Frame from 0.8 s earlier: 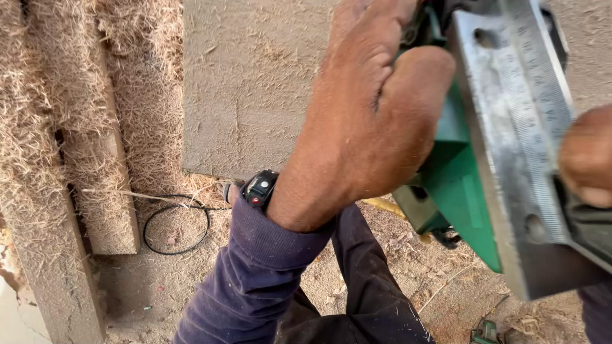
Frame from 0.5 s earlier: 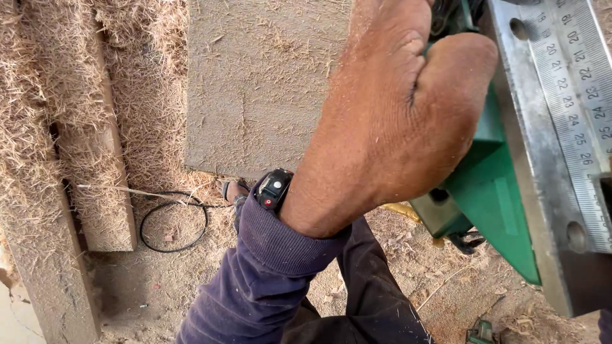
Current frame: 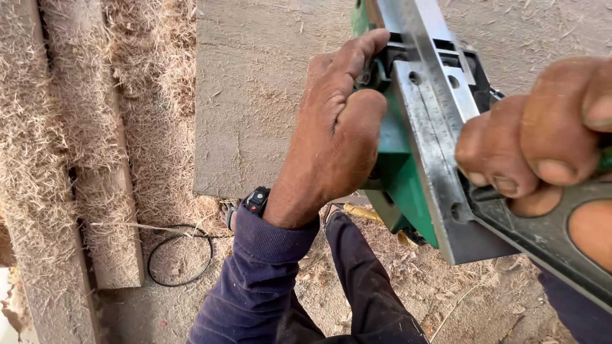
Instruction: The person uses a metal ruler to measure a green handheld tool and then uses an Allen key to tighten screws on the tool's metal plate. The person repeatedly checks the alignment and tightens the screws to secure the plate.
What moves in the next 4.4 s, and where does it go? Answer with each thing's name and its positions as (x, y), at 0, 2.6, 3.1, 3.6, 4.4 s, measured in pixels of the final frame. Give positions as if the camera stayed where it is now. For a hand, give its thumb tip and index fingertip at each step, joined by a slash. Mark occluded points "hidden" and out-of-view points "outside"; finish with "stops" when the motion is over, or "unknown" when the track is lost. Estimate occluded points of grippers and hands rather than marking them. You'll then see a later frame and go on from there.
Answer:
green electric hand planer: (430, 129) (448, 134) (460, 136) (450, 135) (438, 139)
metal combination square ruler: (459, 134) hidden hidden (523, 135) (532, 119)
left hand: (367, 100)/(377, 33) (375, 121)/(388, 72) (391, 126)/(386, 60) (381, 123)/(385, 45) (369, 132)/(379, 41)

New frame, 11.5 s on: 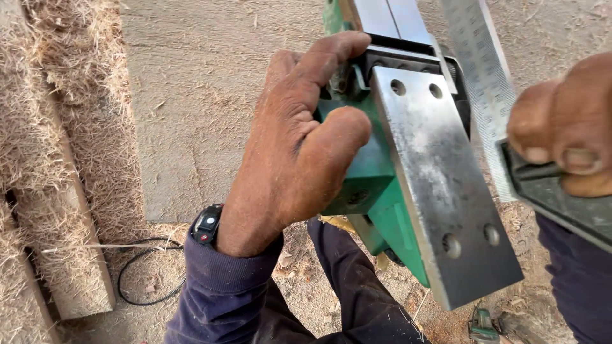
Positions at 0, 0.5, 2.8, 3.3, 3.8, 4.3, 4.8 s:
green electric hand planer: (416, 139) (423, 138) (412, 145) (410, 149) (409, 151) (402, 151) (412, 155)
metal combination square ruler: (492, 105) (474, 121) hidden (474, 113) (450, 118) (443, 122) (538, 83)
left hand: (350, 126)/(358, 40) (348, 128)/(358, 44) (342, 135)/(349, 62) (345, 139)/(347, 54) (356, 133)/(352, 39) (348, 137)/(345, 55) (353, 147)/(351, 53)
right hand: (569, 188)/(596, 162) (601, 145)/(605, 152) unknown

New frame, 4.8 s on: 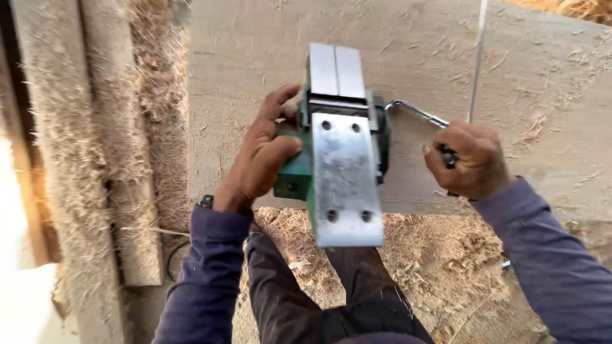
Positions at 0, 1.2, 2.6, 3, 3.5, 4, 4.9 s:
green electric hand planer: (339, 153) (323, 143) (318, 142) (322, 146) stops
metal combination square ruler: (473, 100) (488, 78) stops
left hand: (293, 146)/(298, 89) (281, 134)/(286, 89) (288, 105)/(285, 94) (301, 100)/(292, 93) (310, 111)/(296, 105) (305, 106)/(300, 105) (299, 115)/(297, 113)
right hand: (428, 146)/(441, 154) (364, 108)/(360, 99) (323, 95)/(332, 96) (341, 115)/(342, 109) stops

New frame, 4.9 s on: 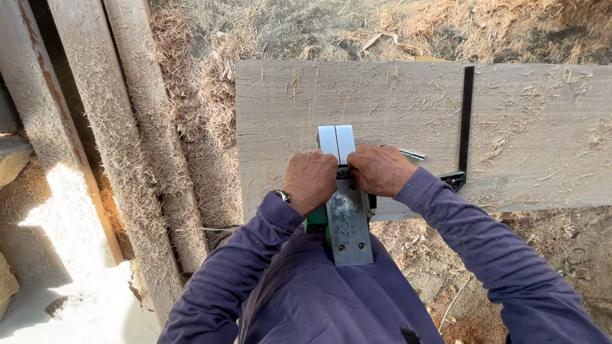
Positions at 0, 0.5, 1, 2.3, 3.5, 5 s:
green electric hand planer: (344, 198) (345, 197) (345, 196) (338, 197) (337, 199) (332, 192)
L-shaped chrome socket wrench: (406, 153) (406, 153) (406, 153) (401, 152) (376, 143) (331, 157)
left hand: (326, 176)/(324, 174) (329, 179)/(324, 174) (330, 180)/(326, 169) (326, 177)/(300, 148) (329, 176)/(307, 152) (312, 168)/(306, 149)
right hand: (356, 174)/(357, 168) (355, 174)/(358, 168) (354, 171)/(360, 167) (427, 158)/(433, 153) (386, 156)/(386, 153) (343, 162)/(349, 158)

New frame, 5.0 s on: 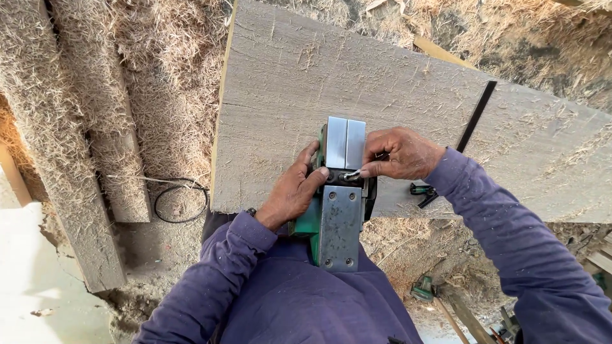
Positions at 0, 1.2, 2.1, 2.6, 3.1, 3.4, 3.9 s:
L-shaped chrome socket wrench: (359, 172) (410, 161) (358, 180) (359, 178) (359, 177) stops
right hand: (364, 175)/(368, 169) (421, 155)/(411, 151) (365, 185)/(352, 174) (364, 179)/(363, 166) (364, 181)/(375, 175) (364, 184)/(377, 180) (366, 183)/(380, 180)

